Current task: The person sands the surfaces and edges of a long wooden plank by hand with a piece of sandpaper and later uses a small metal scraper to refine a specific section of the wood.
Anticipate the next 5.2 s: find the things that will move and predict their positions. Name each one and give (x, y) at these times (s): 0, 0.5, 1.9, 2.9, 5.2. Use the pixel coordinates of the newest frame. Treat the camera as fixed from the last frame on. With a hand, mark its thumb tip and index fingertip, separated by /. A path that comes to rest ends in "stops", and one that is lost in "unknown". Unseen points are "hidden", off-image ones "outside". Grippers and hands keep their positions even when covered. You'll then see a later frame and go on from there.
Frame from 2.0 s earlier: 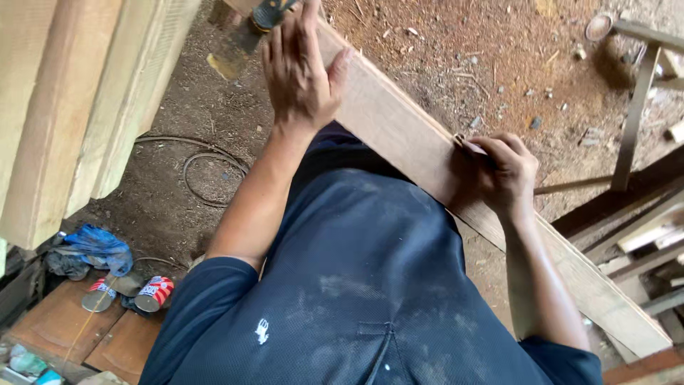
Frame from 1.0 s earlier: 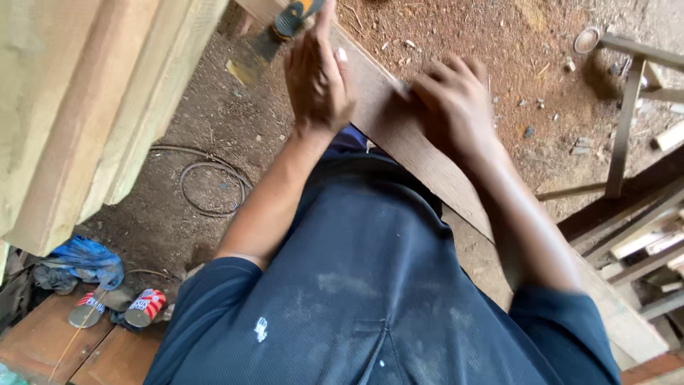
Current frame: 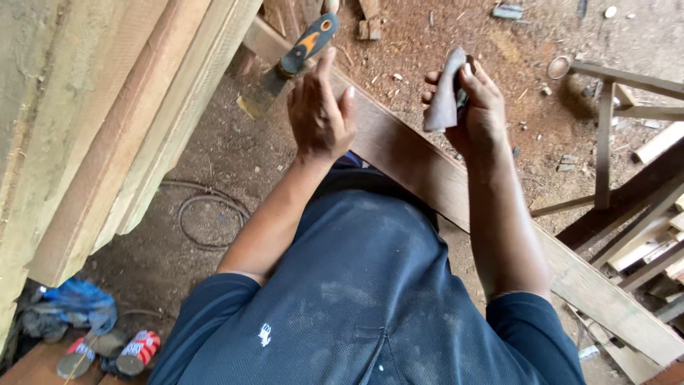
long wooden plank: (449, 187) (461, 214) (455, 205) (470, 193) (497, 216)
folded piece of sandpaper: (446, 91) (458, 126) (399, 88) (376, 54) (440, 100)
left hand: (348, 85)/(326, 48) (345, 83)/(317, 49) (356, 79)/(334, 49) (344, 74)/(332, 36) (340, 51)/(331, 19)
right hand: (466, 69)/(455, 61) (458, 126)/(457, 105) (393, 101)/(390, 82) (370, 63)/(377, 50) (438, 119)/(454, 103)

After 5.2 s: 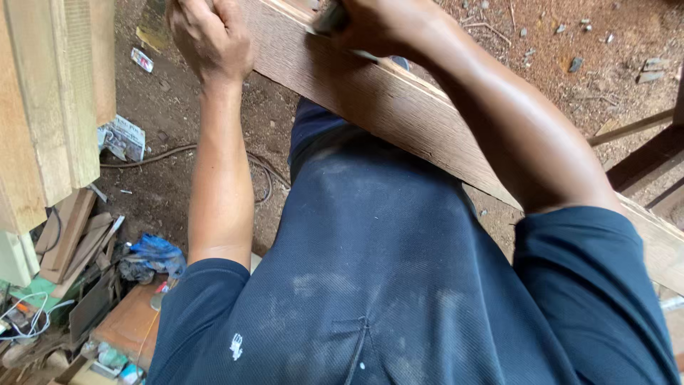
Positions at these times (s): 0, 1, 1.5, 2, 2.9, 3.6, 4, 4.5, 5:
long wooden plank: (454, 139) (528, 96) (520, 98) (495, 91) (507, 44) (502, 103) (536, 150) (537, 145) (537, 141)
folded piece of sandpaper: (329, 18) (605, 82) (552, 75) (447, 22) outside (357, 47) (467, 148) (464, 136) (457, 135)
metal scraper with black and orange handle: (153, 24) (153, 24) (153, 24) (153, 24) outside outside (451, 135) (442, 126) (438, 122)
left hand: outside (381, 53)/outside (367, 69)/outside (363, 64)/outside (347, 43)/(344, 38) (328, 31)/outside (381, 43)/(371, 15) unknown
right hand: (334, 41)/(349, 18) (605, 96)/(608, 93) (572, 74)/(567, 75) unknown

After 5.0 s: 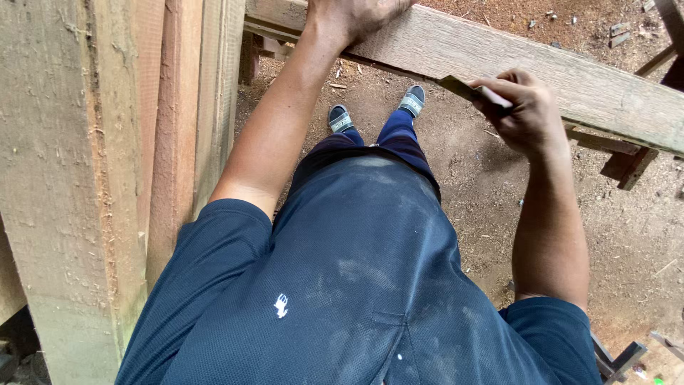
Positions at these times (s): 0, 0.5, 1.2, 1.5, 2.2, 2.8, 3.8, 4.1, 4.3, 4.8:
long wooden plank: (566, 86) (546, 73) (541, 69) (533, 70) (520, 71) (514, 76) (533, 92) (530, 87) (533, 89) (521, 89)
folded piece of sandpaper: (493, 98) (466, 117) (439, 113) (400, 106) (392, 90) (387, 75) (446, 129) (454, 130) (458, 125) (490, 124)
metal scraper with black and orange handle: (470, 92) (463, 102) (457, 92) (422, 83) (400, 75) (408, 86) (458, 118) (465, 120) (471, 116) (506, 114)
left hand: (406, 8)/(381, 9) (402, 6)/(380, 9) (392, 1)/(376, 6) unknown
right hand: (476, 97)/(475, 86) (454, 113)/(455, 98) (437, 106)/(428, 90) (396, 98)/(387, 79) (384, 81)/(387, 66) (380, 70)/(385, 63) (430, 120)/(441, 106) (439, 120)/(447, 108) (444, 114)/(447, 106) (480, 114)/(481, 106)

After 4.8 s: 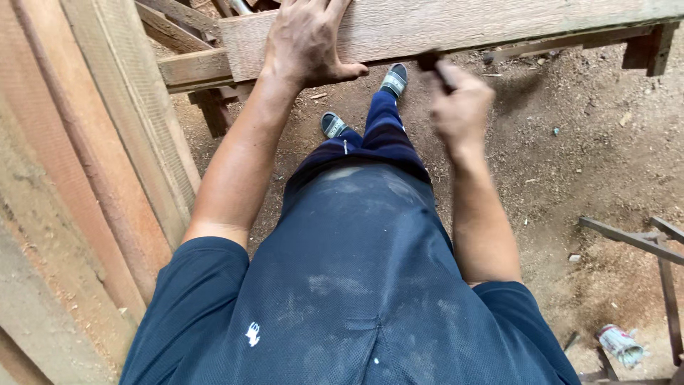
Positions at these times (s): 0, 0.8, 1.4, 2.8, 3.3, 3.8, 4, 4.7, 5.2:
long wooden plank: (470, 19) (487, 36) (462, 42) (527, 43) (526, 46) (520, 46) (520, 49) (491, 56) (492, 49)
folded piece of sandpaper: (445, 75) (492, 101) (503, 94) (655, 109) (647, 108) (517, 92) (531, 94) (603, 125) (552, 103)
metal scraper with black and orange handle: (433, 66) (477, 109) (487, 110) (621, 125) (594, 139) (525, 83) (540, 90) (587, 112) (533, 93)
left hand: (362, 69)/outside (386, 93)/outside (427, 96)/(448, 19) (491, 94)/outside (501, 95)/(551, 6) (466, 82)/outside (468, 87)/(551, 9) (495, 104)/(531, 14) (521, 103)/(599, 7)
right hand: (428, 70)/(429, 60) (481, 92)/(487, 77) (483, 92)/(489, 78) (649, 109)/(666, 92) (641, 97)/(671, 89) (517, 94)/(543, 83) (532, 97)/(556, 88) (583, 113)/(600, 109) (538, 103)/(550, 90)

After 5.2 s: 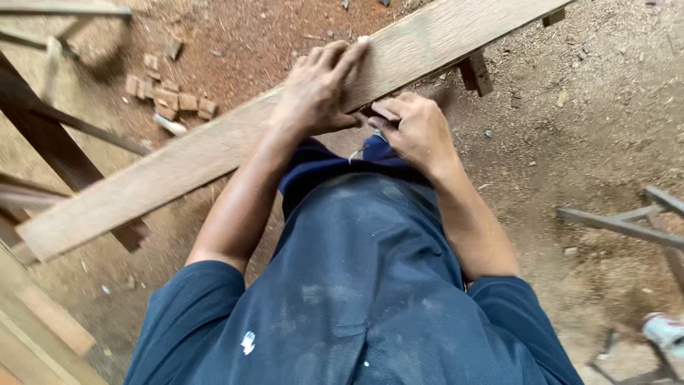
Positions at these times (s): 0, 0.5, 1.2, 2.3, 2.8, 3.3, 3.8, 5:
long wooden plank: (321, 94) (325, 90) (319, 90) (356, 85) (354, 89) (350, 95) (338, 98) (392, 109)
folded piece of sandpaper: (385, 112) (393, 96) (531, 42) hidden hidden outside outside hidden
metal scraper with black and orange handle: (371, 110) (386, 78) (507, 29) hidden hidden hidden outside outside
left hand: (366, 122)/(364, 37) (372, 106)/(345, 36) (371, 108)/(340, 45) (386, 104)/(379, 43) (359, 145)/(349, 89) (319, 146)/(336, 70) (353, 128)/(352, 76) (267, 154)/(270, 124)
right hand: (372, 117)/(377, 103) (382, 102)/(391, 92) (509, 50)/(526, 53) (644, 35)/(647, 24) unknown

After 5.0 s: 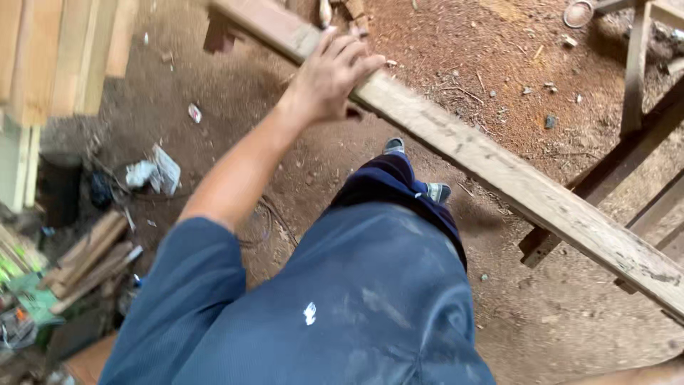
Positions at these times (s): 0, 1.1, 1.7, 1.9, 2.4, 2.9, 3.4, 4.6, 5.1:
long wooden plank: (470, 150) (439, 116) (389, 114) (384, 114) (384, 116) (444, 133) (453, 141) (421, 142) (419, 131)
left hand: (350, 74)/(381, 55) (344, 103)/(333, 54) (303, 84)/(287, 54) (301, 87)/(288, 55) (293, 89)/(280, 57) (310, 88)/(293, 51) (408, 146)/(399, 102) (395, 138)/(378, 115) (371, 101)/(373, 99)

